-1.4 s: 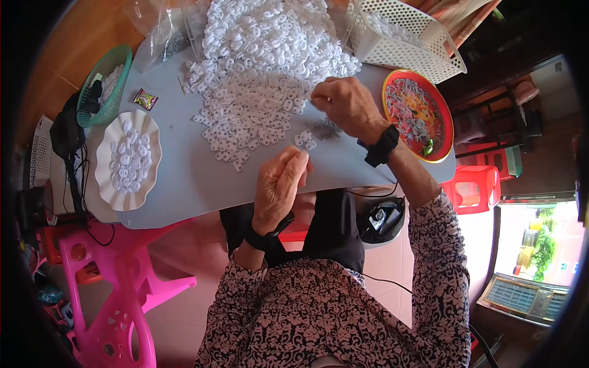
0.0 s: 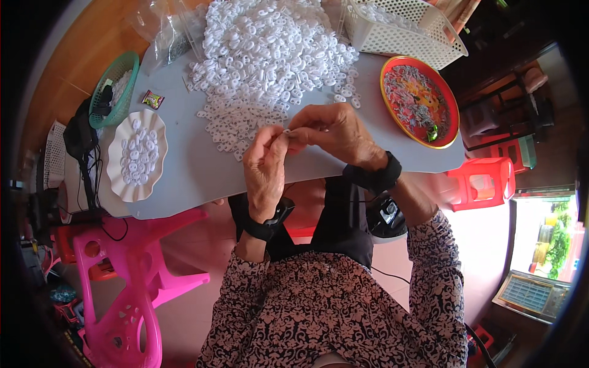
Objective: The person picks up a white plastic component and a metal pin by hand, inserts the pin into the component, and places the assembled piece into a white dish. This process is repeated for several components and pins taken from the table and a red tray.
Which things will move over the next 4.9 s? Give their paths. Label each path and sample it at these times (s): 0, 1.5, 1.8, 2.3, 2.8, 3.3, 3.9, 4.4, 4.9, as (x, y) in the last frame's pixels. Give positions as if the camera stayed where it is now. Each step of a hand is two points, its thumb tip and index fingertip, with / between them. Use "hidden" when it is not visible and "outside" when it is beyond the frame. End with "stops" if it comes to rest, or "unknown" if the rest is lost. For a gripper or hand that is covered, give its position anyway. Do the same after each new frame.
flat white plastic component: (287, 132) (286, 138) (286, 137) (303, 139) (306, 137) (307, 139) (313, 142) (312, 135) (321, 120)
left hand: (285, 134)/(288, 133) (286, 141)/(287, 141) (285, 138)/(286, 139) (301, 141)/(302, 140) (304, 139)/(306, 137) (306, 139)/(306, 141) (314, 145)/(314, 146) (313, 140)/(313, 138) (272, 134)/(272, 129)
right hand: (299, 134)/(296, 134) (306, 108)/(306, 109) (304, 105)/(304, 102) (317, 123)/(312, 124) (315, 127)/(313, 121) (318, 130)/(319, 116) (319, 130)/(314, 135) (318, 129)/(314, 136) (329, 116)/(322, 124)

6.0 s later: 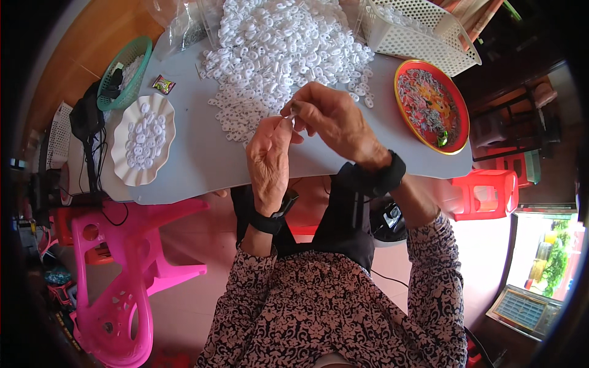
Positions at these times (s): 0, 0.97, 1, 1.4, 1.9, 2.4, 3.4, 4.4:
white oval plastic shell: (291, 121) (306, 124) (306, 124) (305, 126) (300, 129) (302, 130) (311, 133) (308, 137)
left hand: (287, 119)/(294, 123) (298, 128)/(302, 127) (299, 128)/(302, 127) (299, 128)/(302, 131) (293, 131)/(298, 134) (294, 131)/(297, 135) (307, 135)/(302, 140) (301, 138)/(299, 145)
right hand: (300, 106)/(296, 112) (323, 133)/(317, 128) (323, 133)/(318, 128) (321, 138)/(318, 123) (320, 141)/(315, 127) (318, 142)/(315, 129) (318, 141)/(310, 126) (315, 149)/(308, 131)

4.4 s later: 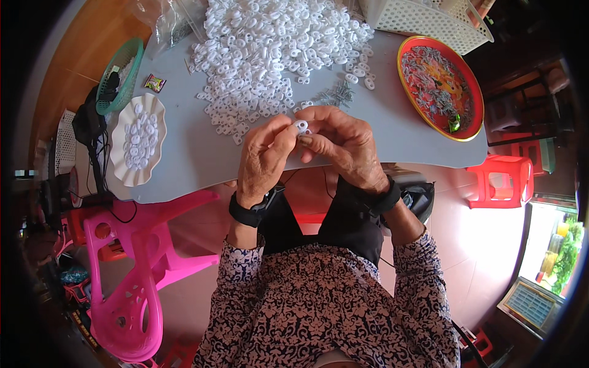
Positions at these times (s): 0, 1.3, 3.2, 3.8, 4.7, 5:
left hand: (292, 127)/(292, 135) (293, 129)/(291, 138) (327, 129)/(331, 136) (278, 113)/(279, 103) (279, 118)/(284, 115) (280, 118)/(284, 115)
right hand: (307, 139)/(299, 119) (303, 146)/(296, 124) outside/(410, 2) (323, 68)/(317, 62) (309, 97)/(312, 92) (307, 97)/(310, 94)

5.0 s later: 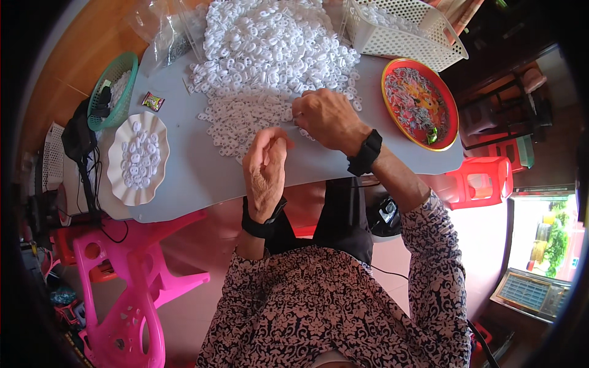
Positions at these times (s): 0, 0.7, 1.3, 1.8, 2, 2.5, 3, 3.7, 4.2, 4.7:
flat white plastic component: hidden hidden hidden (292, 140) (297, 142) (300, 144) stops
left hand: (281, 140)/(284, 136) (285, 140)/(285, 134) (291, 140)/(292, 135) (287, 141)/(288, 134) (293, 143)/(295, 139) (298, 145)/(298, 143) stops
right hand: (302, 118)/(304, 116) (305, 119)/(299, 113) (305, 134)/(299, 132) (316, 129)/(316, 131) (341, 100)/(337, 97) (333, 96)/(330, 94) (340, 104)/(341, 107) (332, 103)/(333, 102) (334, 102)/(335, 101) (332, 110)/(330, 108)

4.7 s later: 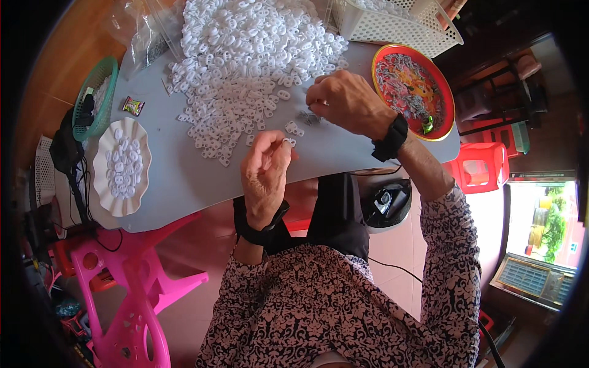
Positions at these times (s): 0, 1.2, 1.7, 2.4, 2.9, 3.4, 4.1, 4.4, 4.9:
left hand: (287, 143)/(287, 141) (289, 143)/(291, 142) (291, 144)/(291, 141) (295, 150)/(295, 149) (295, 149)/(297, 146) (297, 147)/(298, 144) (297, 144)/(297, 139) (250, 140)/(250, 131) (295, 152)/(292, 143)
right hand: (318, 102)/(317, 100) (303, 131)/(292, 126) (301, 134)/(293, 126) (306, 136)/(305, 128) (305, 142)/(306, 131) (310, 138)/(307, 132) (306, 136)/(300, 139) (327, 113)/(320, 122) (316, 117)/(308, 124)

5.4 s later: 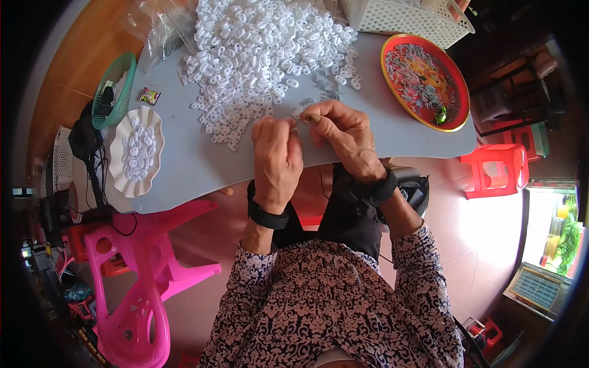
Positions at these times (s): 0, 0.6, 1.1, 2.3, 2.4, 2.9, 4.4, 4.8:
left hand: (294, 133)/(293, 122) (304, 128)/(300, 120) (309, 123)/(309, 113) (303, 127)/(307, 122) (302, 127)/(306, 122) (307, 129)/(309, 127) (304, 131)/(306, 129) (302, 131)/(304, 127)
right hand: (314, 118)/(306, 120) (320, 113)/(313, 116) (326, 108)/(318, 113) (321, 114)/(313, 113) (320, 115)/(312, 114) (321, 115)/(314, 108) (314, 124)/(311, 121) (315, 122)/(306, 121)

